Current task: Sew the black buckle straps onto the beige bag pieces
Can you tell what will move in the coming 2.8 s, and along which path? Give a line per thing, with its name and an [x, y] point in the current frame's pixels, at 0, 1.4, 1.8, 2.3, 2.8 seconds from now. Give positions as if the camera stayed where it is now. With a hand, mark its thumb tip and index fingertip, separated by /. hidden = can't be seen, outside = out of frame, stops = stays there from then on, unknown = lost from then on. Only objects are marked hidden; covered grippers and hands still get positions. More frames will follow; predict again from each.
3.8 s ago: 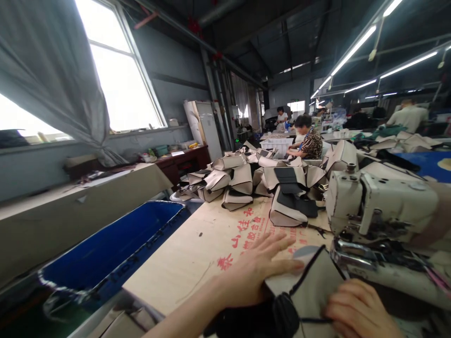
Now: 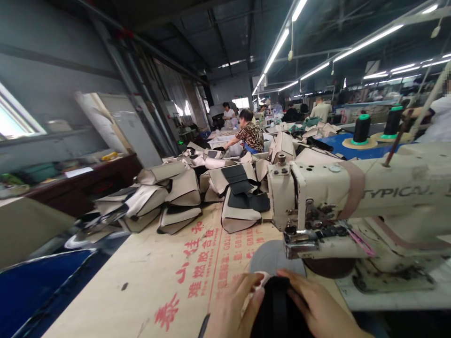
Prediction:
beige bag with black flap and buckle strap: [273, 313] [277, 301] [280, 297] [281, 299] [284, 315]
left hand: [263, 294]/[266, 282] [268, 292]/[283, 279] [272, 282]/[280, 285] [271, 282]/[279, 286] [269, 295]/[278, 279]
right hand: [290, 294]/[276, 276] [282, 290]/[293, 300] [286, 291]/[289, 276] [284, 280]/[280, 284] [283, 277]/[284, 290]

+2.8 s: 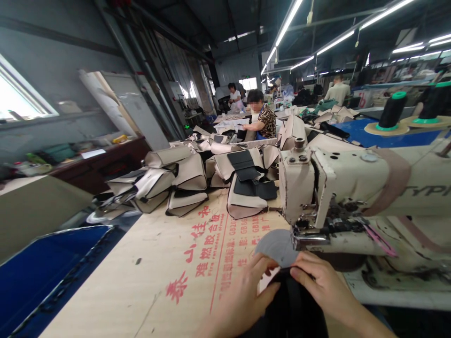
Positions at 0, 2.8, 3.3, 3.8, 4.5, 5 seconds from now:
beige bag with black flap and buckle strap: [290, 310] [262, 260] [248, 265] [234, 271] [237, 258] [236, 257]
right hand: [291, 272]/[291, 284] [300, 233]/[284, 235] [300, 234]/[288, 236] unknown

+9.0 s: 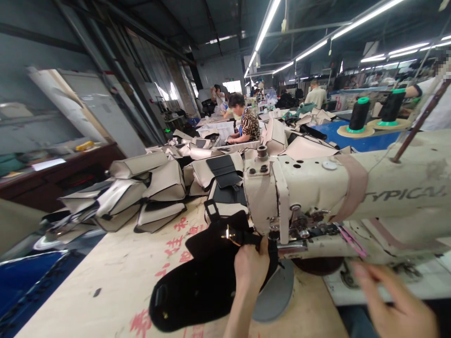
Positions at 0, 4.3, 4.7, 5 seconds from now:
beige bag with black flap and buckle strap: [208, 284] [164, 293] [169, 283] [172, 279]
left hand: [263, 240]/[263, 247] [233, 249]/[217, 241] [231, 239]/[221, 227] [219, 240]/[218, 222]

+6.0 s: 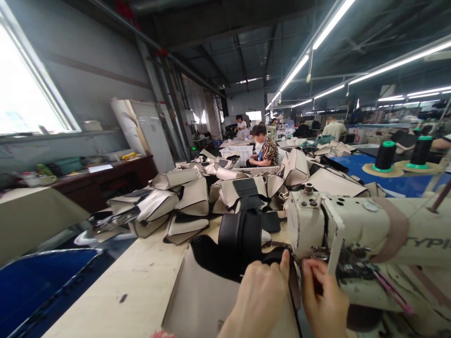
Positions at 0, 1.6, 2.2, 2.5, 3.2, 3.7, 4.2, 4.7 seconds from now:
beige bag with black flap and buckle strap: [222, 291] outside outside outside outside outside outside outside
left hand: [274, 274]/[286, 249] outside outside unknown
right hand: [305, 271]/[305, 265] outside outside unknown

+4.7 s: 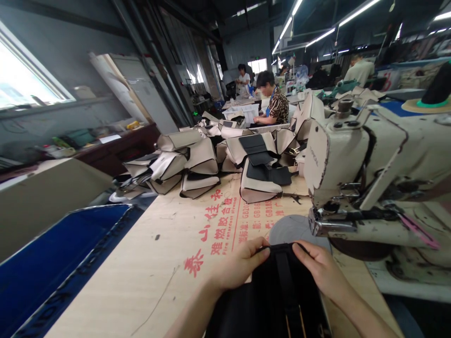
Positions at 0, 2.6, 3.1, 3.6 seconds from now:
beige bag with black flap and buckle strap: [271, 296] hidden hidden outside

